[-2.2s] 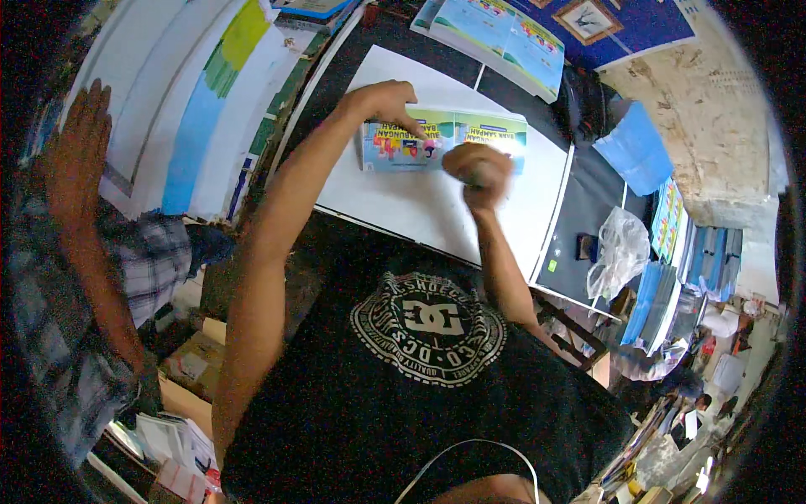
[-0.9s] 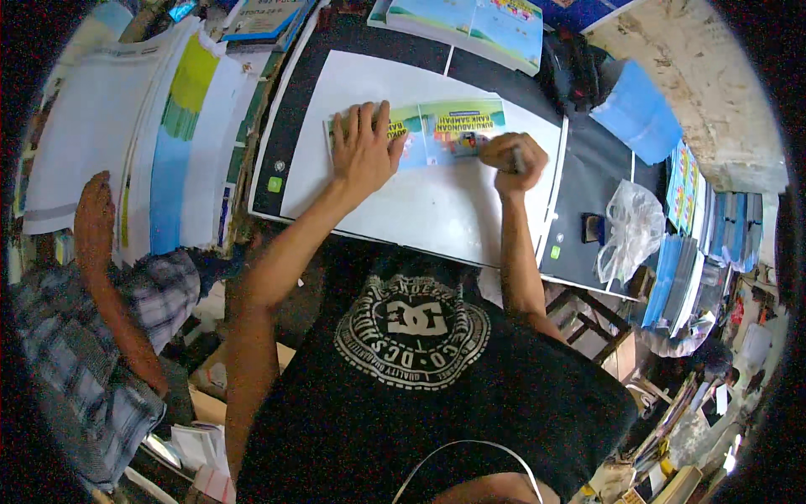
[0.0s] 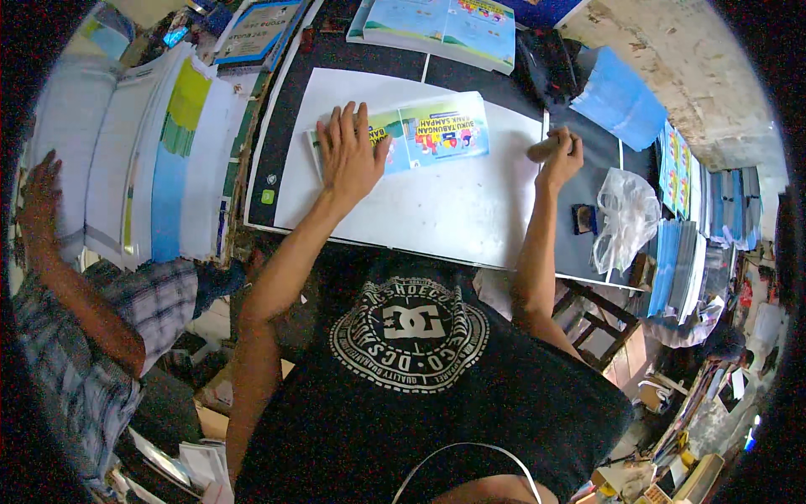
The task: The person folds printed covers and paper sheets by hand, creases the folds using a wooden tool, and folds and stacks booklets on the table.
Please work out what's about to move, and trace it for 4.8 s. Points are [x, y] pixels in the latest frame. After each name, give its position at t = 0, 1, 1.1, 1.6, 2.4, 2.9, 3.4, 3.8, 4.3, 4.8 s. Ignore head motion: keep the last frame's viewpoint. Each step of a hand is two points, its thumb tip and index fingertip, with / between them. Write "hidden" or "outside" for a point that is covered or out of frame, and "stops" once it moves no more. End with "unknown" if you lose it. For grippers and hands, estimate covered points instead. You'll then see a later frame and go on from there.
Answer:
bundle of folded printed booklets: [403, 137] [401, 137] [400, 136] [405, 139] [475, 106] [448, 158] [428, 169] [408, 170] stops
folded printed booklet: hidden hidden hidden hidden [300, 66] [289, 82] [311, 116] [367, 109] [311, 113] [331, 139]
left hand: [388, 137]/[366, 104] [371, 106]/[357, 80] [349, 118]/[329, 98] [396, 111]/[379, 89] [454, 190]/[452, 172] [306, 110]/[249, 95] [307, 149]/[289, 132] [366, 166]/[322, 136] [333, 162]/[268, 126] [330, 179]/[310, 162]
right hand: [566, 129]/[560, 130] [410, 113]/[424, 88] [410, 112]/[424, 86] [482, 145]/[477, 134] [489, 156]/[447, 148] [476, 134]/[454, 139] [451, 167]/[434, 174] [423, 165]/[416, 173] stops

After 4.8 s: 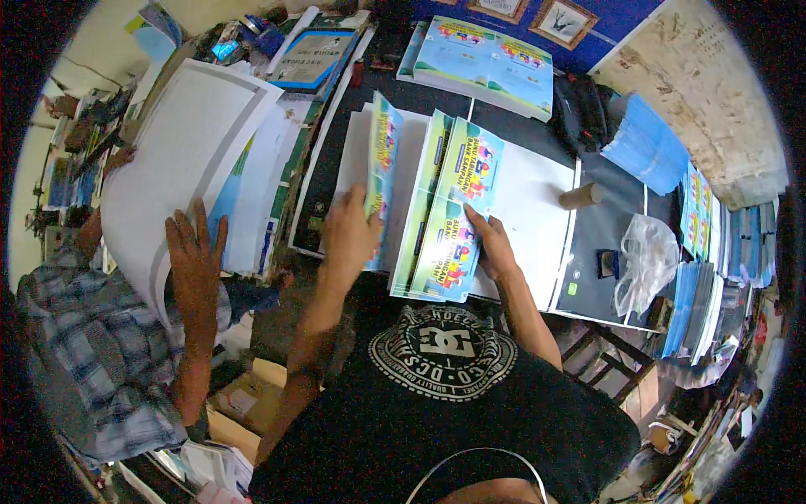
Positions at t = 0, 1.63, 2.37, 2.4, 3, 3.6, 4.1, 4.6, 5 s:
bundle of folded printed booklets: [447, 208] [449, 208] [487, 75] [486, 77] [506, 102] [500, 89] [481, 153] [509, 178] [512, 182]
left hand: [377, 213]/[359, 195] [369, 208]/[376, 207] [446, 140]/[442, 118] [458, 140]/[454, 121] [470, 149]/[468, 132] [463, 130]/[471, 130] [505, 204]/[506, 172] [506, 184]/[508, 179] [493, 166]/[498, 174]
right hand: [468, 210]/[459, 213] [470, 210]/[460, 214] [456, 121]/[466, 104] [462, 126]/[472, 107] [474, 148]/[477, 130] [491, 131]/[494, 124] [500, 179]/[508, 162] [544, 187]/[536, 178] [563, 192]/[547, 192]

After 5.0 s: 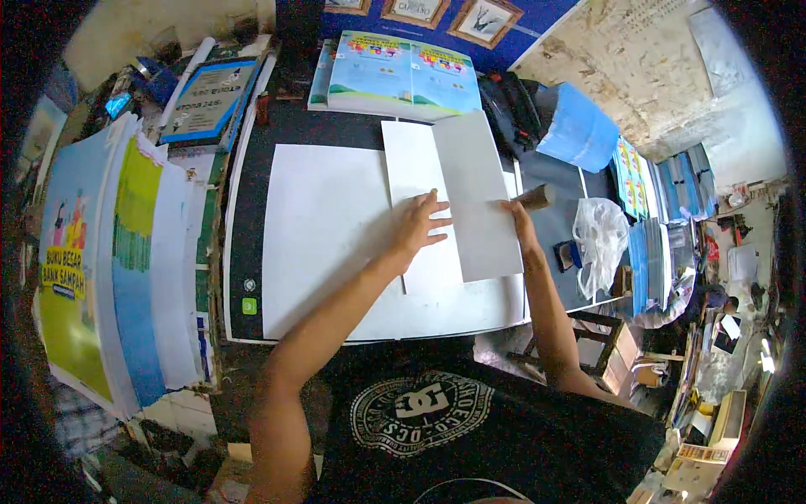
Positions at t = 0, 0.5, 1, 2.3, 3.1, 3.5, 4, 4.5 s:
bundle of folded printed booklets: [453, 202] [430, 197] [428, 196] [419, 189] stops
left hand: [436, 191]/[436, 197] [429, 180]/[446, 194] [423, 186]/[436, 193] [407, 166]/[425, 173] [406, 167]/[424, 174] [406, 165]/[432, 174] [406, 165]/[430, 173] [406, 165]/[426, 170]
right hand: [507, 200]/[488, 203] [451, 206]/[447, 186] [450, 182]/[434, 197] [434, 182]/[425, 194] stops

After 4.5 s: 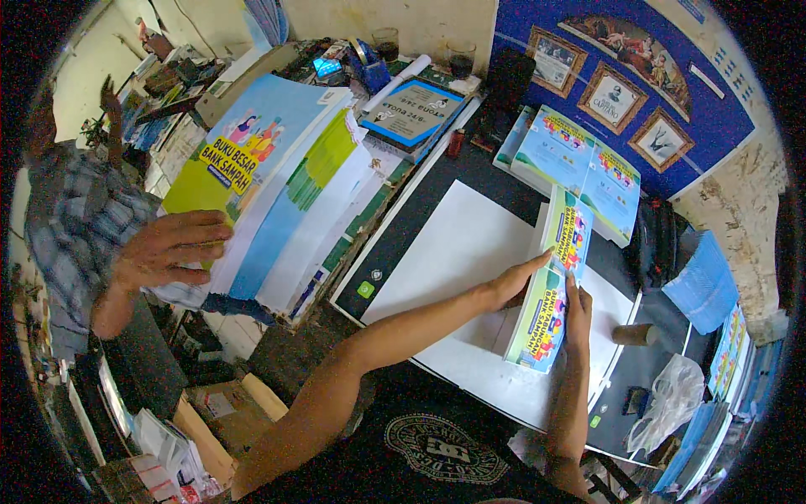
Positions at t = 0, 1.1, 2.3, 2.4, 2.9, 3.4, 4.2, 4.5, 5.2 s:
left hand: [550, 250]/[564, 263] [550, 265]/[566, 278] [539, 257]/[556, 271] [538, 256]/[555, 271] [538, 254]/[555, 266] [534, 253]/[540, 268] [557, 259]/[560, 269] [550, 260]/[552, 264] [543, 249]/[550, 257]
right hand: [571, 277]/[556, 286] [576, 278]/[557, 283] [578, 276]/[557, 281] [579, 277]/[557, 281] [577, 277]/[557, 280] [575, 273]/[557, 275] [580, 281]/[585, 265] [580, 278]/[596, 256] [584, 278]/[591, 254]

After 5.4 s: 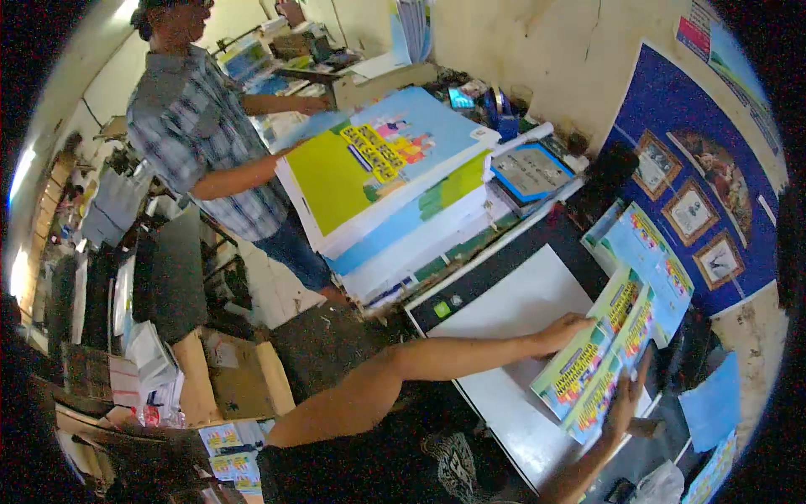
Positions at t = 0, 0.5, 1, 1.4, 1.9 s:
left hand: [597, 320]/[602, 336] [596, 321]/[602, 336] [596, 317]/[603, 331] [592, 336]/[594, 347] [590, 333]/[593, 342]
right hand: [626, 372]/[645, 352] [626, 384]/[641, 361] [622, 388]/[632, 365] [610, 376]/[612, 366] [613, 369]/[605, 356]

